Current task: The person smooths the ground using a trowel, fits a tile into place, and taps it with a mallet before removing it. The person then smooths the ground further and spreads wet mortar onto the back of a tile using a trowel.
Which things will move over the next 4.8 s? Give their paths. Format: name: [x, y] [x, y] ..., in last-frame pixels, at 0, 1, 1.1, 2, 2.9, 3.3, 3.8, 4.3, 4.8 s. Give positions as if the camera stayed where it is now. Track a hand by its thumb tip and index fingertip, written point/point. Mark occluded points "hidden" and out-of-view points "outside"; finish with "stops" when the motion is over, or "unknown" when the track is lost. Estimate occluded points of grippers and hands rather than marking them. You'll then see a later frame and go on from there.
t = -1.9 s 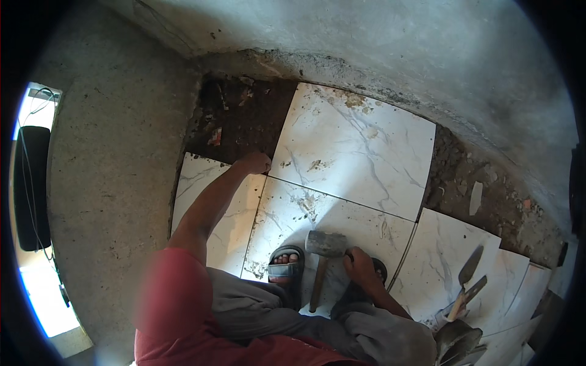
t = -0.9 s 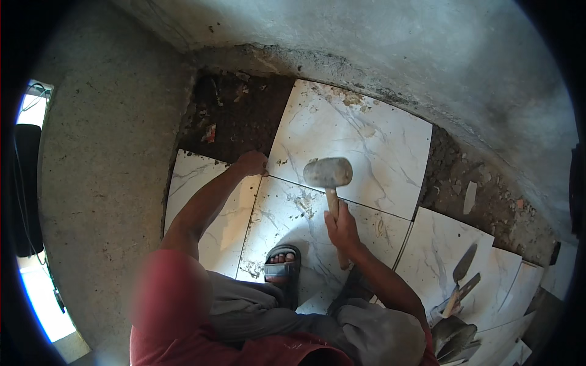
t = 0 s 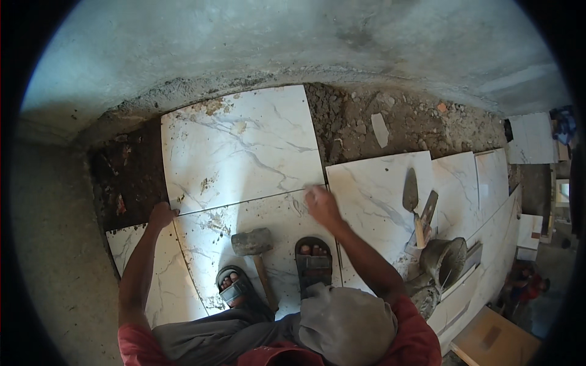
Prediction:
white marble-look tile with brown back: [242, 146] [239, 148] [240, 146] [223, 129] [221, 102] [223, 135] [206, 154] [174, 189] [168, 222]
left hand: [177, 213]/[169, 213] [171, 195]/[170, 204] [169, 194]/[170, 205] [122, 163]/[129, 173] [127, 137]/[126, 130] [119, 148]/[129, 149] [112, 173]/[123, 178] [102, 248]/[112, 242] [130, 273]/[139, 273]
right hand: [305, 197]/[305, 195] [311, 169]/[316, 158] [313, 167]/[319, 158] [347, 110]/[335, 107] [331, 91]/[335, 88] [336, 114]/[334, 112] [320, 114]/[314, 115] [230, 110]/[233, 109] [180, 148]/[188, 143]

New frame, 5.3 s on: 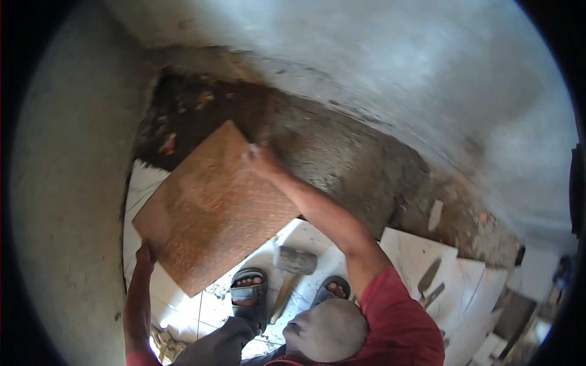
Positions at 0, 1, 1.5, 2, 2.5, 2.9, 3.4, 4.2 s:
white marble-look tile with brown back: [212, 207] [231, 212] [222, 213] stops
pointed trowel with wooden handle: [427, 280] [427, 289] [431, 223] [418, 197] [415, 196] [414, 187] [413, 190] [424, 198]
left hand: [147, 238]/[152, 239] [229, 218]/[234, 199] [223, 238]/[230, 203] [221, 241]/[228, 205] [219, 241]/[226, 206] unknown
right hand: [248, 153]/[254, 152] [418, 300]/[426, 298] [423, 242]/[429, 238] [415, 214]/[416, 214] [415, 220]/[420, 218] [419, 206]/[421, 206] [419, 209]/[420, 213] [427, 216]/[429, 219]

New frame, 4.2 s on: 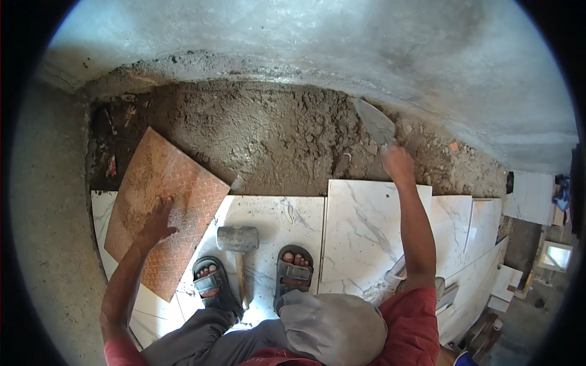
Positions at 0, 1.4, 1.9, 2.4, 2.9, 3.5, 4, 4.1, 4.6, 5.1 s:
pointed trowel with wooden handle: [380, 130] [337, 138] [317, 178] [297, 154] [334, 161] [305, 169] [301, 176] [299, 169] [357, 142] [347, 126]
right hand: [391, 148]/[395, 151] [342, 157]/[347, 163] [315, 199]/[312, 211] [301, 180]/[310, 181] [342, 188]/[350, 189] [315, 184]/[308, 196] [318, 190]/[307, 203] [312, 185]/[301, 198] [345, 162]/[347, 166] [331, 151]/[338, 149]

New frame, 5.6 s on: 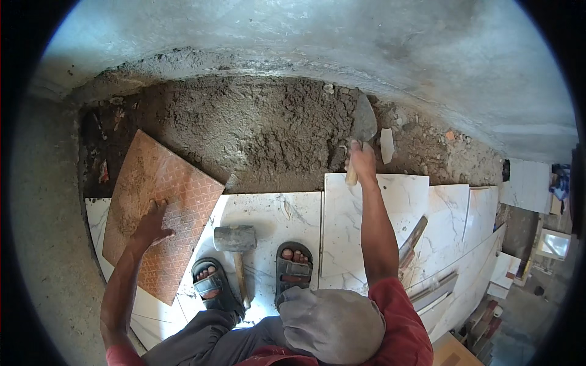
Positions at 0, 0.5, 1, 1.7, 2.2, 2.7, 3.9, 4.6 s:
pointed trowel with wooden handle: [363, 127] [336, 144] [354, 151] [331, 134] [258, 172] [284, 178] [355, 125] [351, 142]
left hand: [172, 236]/[163, 200] [171, 235]/[162, 199] [173, 236]/[163, 199] [173, 235]/[162, 200] [172, 235]/[162, 200] [174, 235]/[163, 200] [200, 292]/[204, 291] [200, 286]/[203, 291]
right hand: [354, 142]/[353, 148] [338, 166]/[341, 172] [347, 168]/[346, 174] [326, 163]/[324, 168] [273, 186]/[274, 197] [294, 186]/[282, 193] [366, 141]/[372, 139] [353, 154]/[354, 162]

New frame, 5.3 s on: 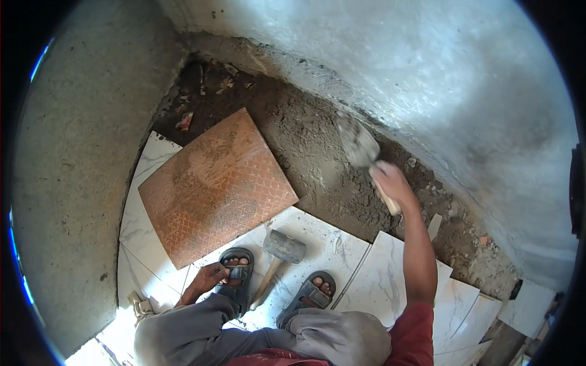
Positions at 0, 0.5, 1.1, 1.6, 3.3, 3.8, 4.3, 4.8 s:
pointed trowel with wooden handle: [362, 149] [308, 117] [381, 160] [428, 212] [410, 227] [417, 232] [416, 234] [434, 218]
right hand: [374, 170]/[374, 171] [312, 132]/[316, 143] [389, 177]/[387, 187] [425, 224]/[426, 228] [411, 241]/[411, 250] [425, 254]/[428, 254] [432, 244]/[434, 237] [440, 239]/[445, 235]

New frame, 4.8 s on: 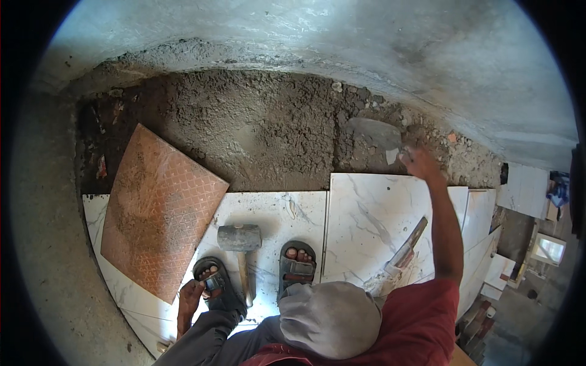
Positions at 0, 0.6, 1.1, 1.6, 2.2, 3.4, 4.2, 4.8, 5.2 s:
pointed trowel with wooden handle: [383, 136] [350, 144] [330, 125] [270, 104] [257, 104] [277, 101] [177, 113] [213, 72] [221, 86]
right hand: [399, 157]/[402, 150] [353, 159]/[352, 166] [349, 142]/[348, 149] [278, 130]/[284, 127] [267, 125]/[273, 131] [276, 116]/[268, 121] [175, 123]/[176, 133] [234, 102]/[243, 90] [224, 105]/[231, 88]

